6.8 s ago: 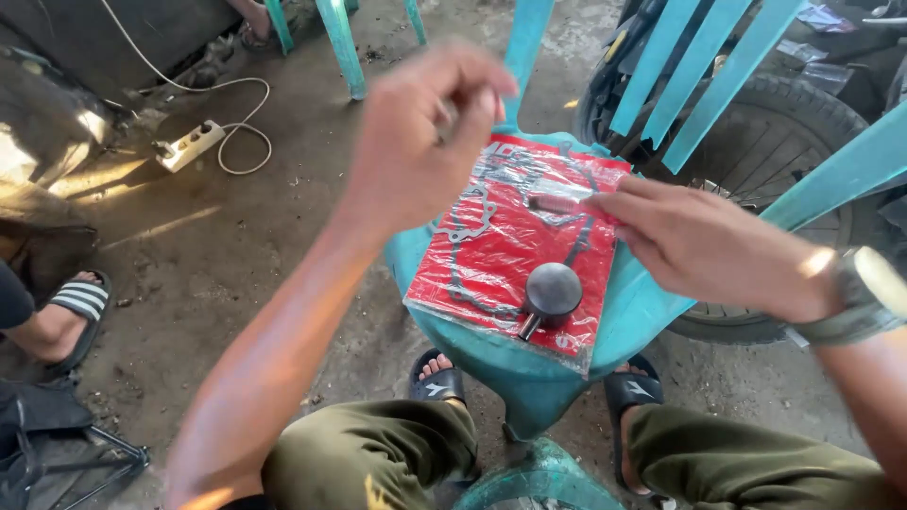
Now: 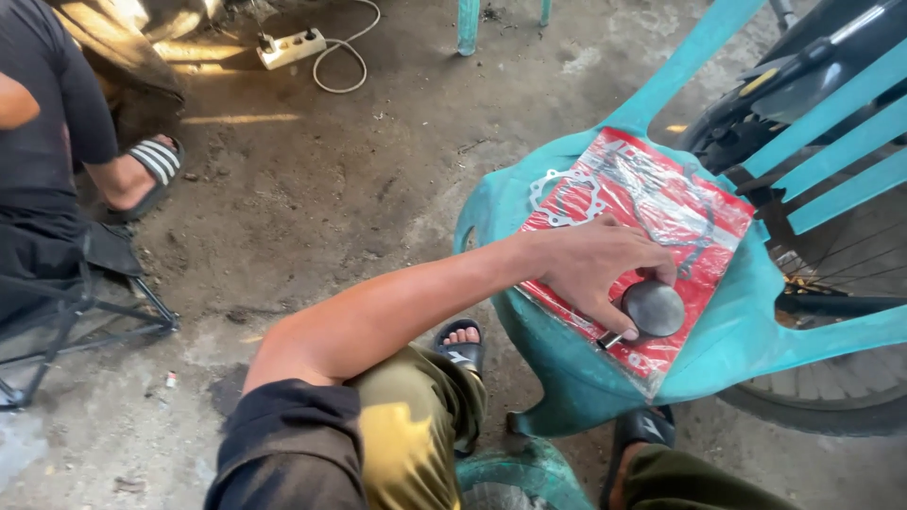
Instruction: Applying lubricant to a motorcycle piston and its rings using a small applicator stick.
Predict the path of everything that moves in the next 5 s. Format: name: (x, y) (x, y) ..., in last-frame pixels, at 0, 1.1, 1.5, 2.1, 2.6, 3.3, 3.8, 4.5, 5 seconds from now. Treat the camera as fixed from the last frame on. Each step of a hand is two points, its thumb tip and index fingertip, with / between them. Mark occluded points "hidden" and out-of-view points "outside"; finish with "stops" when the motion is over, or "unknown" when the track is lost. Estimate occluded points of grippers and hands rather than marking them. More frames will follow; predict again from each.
metal piston with protruding pin: (652, 309) (659, 307) (658, 305) (664, 299) (657, 280) (653, 295) stops
small red applicator brush: hidden hidden (752, 259) (714, 300) (700, 280) (701, 281) (700, 299) (706, 279) (687, 291)
left hand: (634, 337)/(665, 285) (639, 338)/(669, 288) (634, 334)/(672, 282) (645, 330)/(674, 276) (642, 312)/(666, 260) (640, 338)/(669, 263) (628, 322)/(666, 273) (632, 325)/(667, 273) (639, 324)/(669, 273)

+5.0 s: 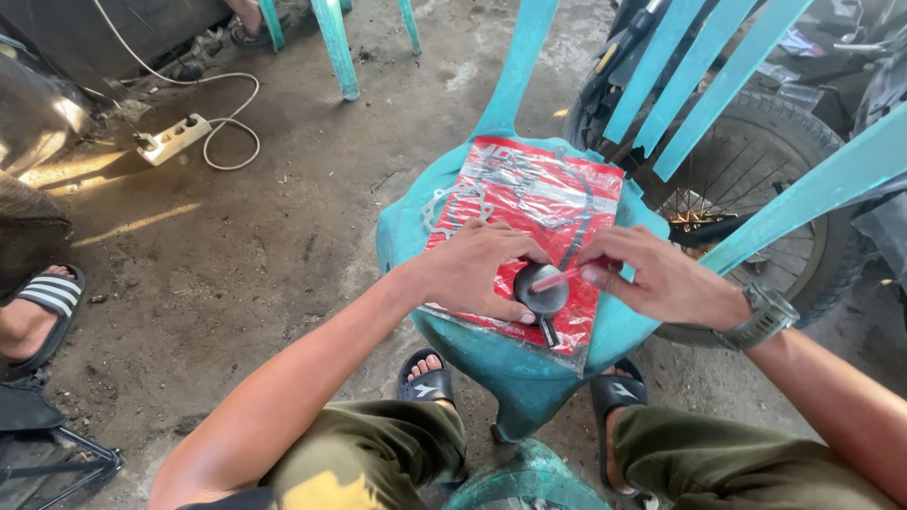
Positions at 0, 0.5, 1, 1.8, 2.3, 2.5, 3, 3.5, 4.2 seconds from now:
small red applicator brush: (571, 273) (574, 266) (582, 259) (577, 265) (573, 267) (579, 255) (573, 260) (570, 266) (571, 258)
right hand: (583, 272)/(582, 269) (590, 262)/(588, 261) (596, 260)/(587, 259) (595, 264)/(586, 263) (597, 261)/(588, 260) stops

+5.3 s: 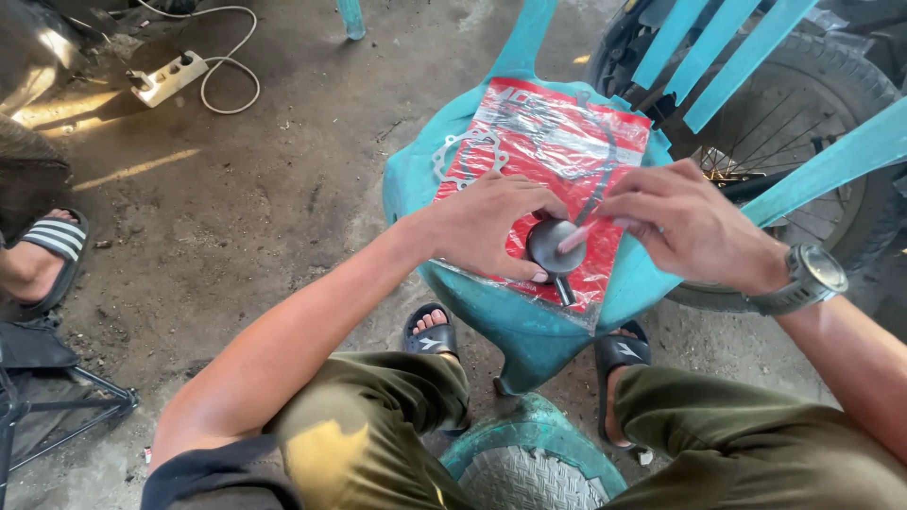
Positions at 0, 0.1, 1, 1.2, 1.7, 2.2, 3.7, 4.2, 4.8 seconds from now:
metal piston with protruding pin: (557, 246) (555, 247) (553, 244) (553, 221) (549, 202) (500, 159) (473, 146) (518, 161) (528, 164)
small red applicator brush: (588, 228) (588, 229) (603, 209) (601, 195) (608, 181) (616, 172) (588, 229) (695, 184) (610, 156)
red plastic-wrapped gasket pack: (547, 190) (547, 190) (547, 190) (547, 190) (547, 190) (535, 193) (518, 190) (522, 191) (518, 197)
dark-handled screwdriver: hidden hidden hidden hidden hidden hidden (601, 281) (701, 209) (612, 174)
left hand: (543, 282)/(566, 220) (541, 283)/(563, 223) (545, 283)/(557, 223) (550, 263)/(556, 206) (551, 236)/(546, 183) (507, 185)/(499, 139) (479, 180)/(472, 129) (526, 185)/(515, 147) (531, 197)/(524, 143)
right hand: (627, 211)/(601, 208) (621, 218)/(597, 219) (636, 206)/(609, 206) (636, 196)/(615, 192) (642, 184)/(623, 176) (631, 224)/(637, 182) (598, 264)/(624, 280) (697, 227)/(732, 254) (617, 179)/(637, 195)

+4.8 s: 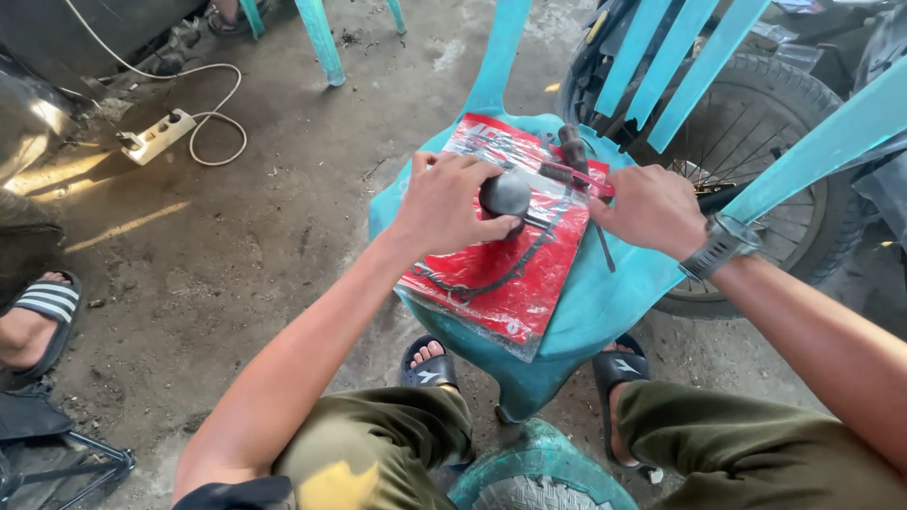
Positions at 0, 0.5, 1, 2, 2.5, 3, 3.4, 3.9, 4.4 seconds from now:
metal piston with protruding pin: (506, 195) (518, 205) (534, 220) (537, 232) stops
small red applicator brush: (584, 181) (594, 149) (573, 198) (567, 219) (566, 221) (579, 211) (569, 222) (571, 215) (575, 206)
left hand: (511, 227)/(501, 176) (525, 236)/(514, 186) (536, 256)/(527, 199) (536, 266)/(539, 207) (539, 267)/(536, 210) (532, 273)/(536, 210) (531, 270)/(542, 206) (532, 271)/(538, 208) (527, 272)/(539, 200)
right hand: (593, 203)/(614, 217) (605, 185)/(608, 197) (595, 200)/(576, 190) (614, 199)/(581, 210) (602, 201)/(581, 207) (602, 203)/(590, 215) (588, 209)/(588, 217) (603, 199)/(581, 203) (603, 196)/(581, 199)

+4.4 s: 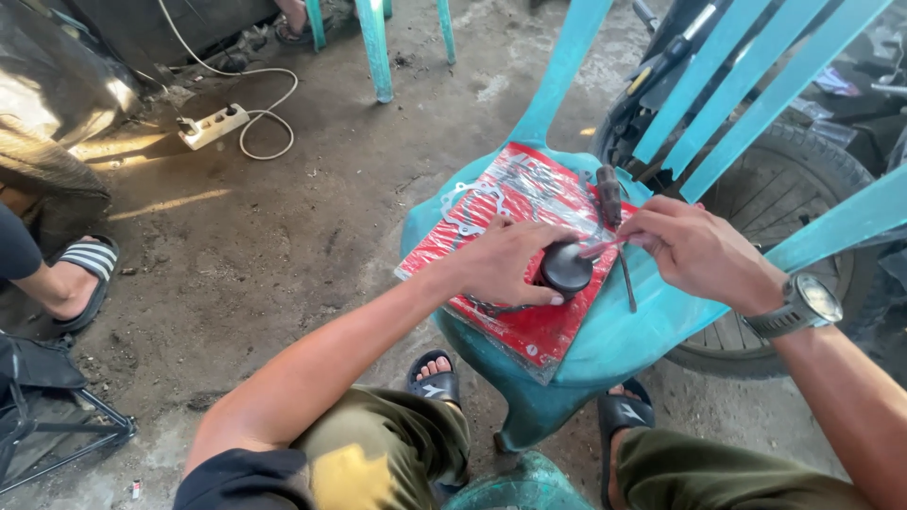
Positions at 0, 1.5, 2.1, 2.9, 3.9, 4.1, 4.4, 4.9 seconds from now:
right hand: (638, 238)/(615, 238) (643, 240)/(616, 235) (635, 245)/(614, 241) (630, 256)/(609, 251) (637, 245)/(615, 238) (634, 251)/(612, 244) stops

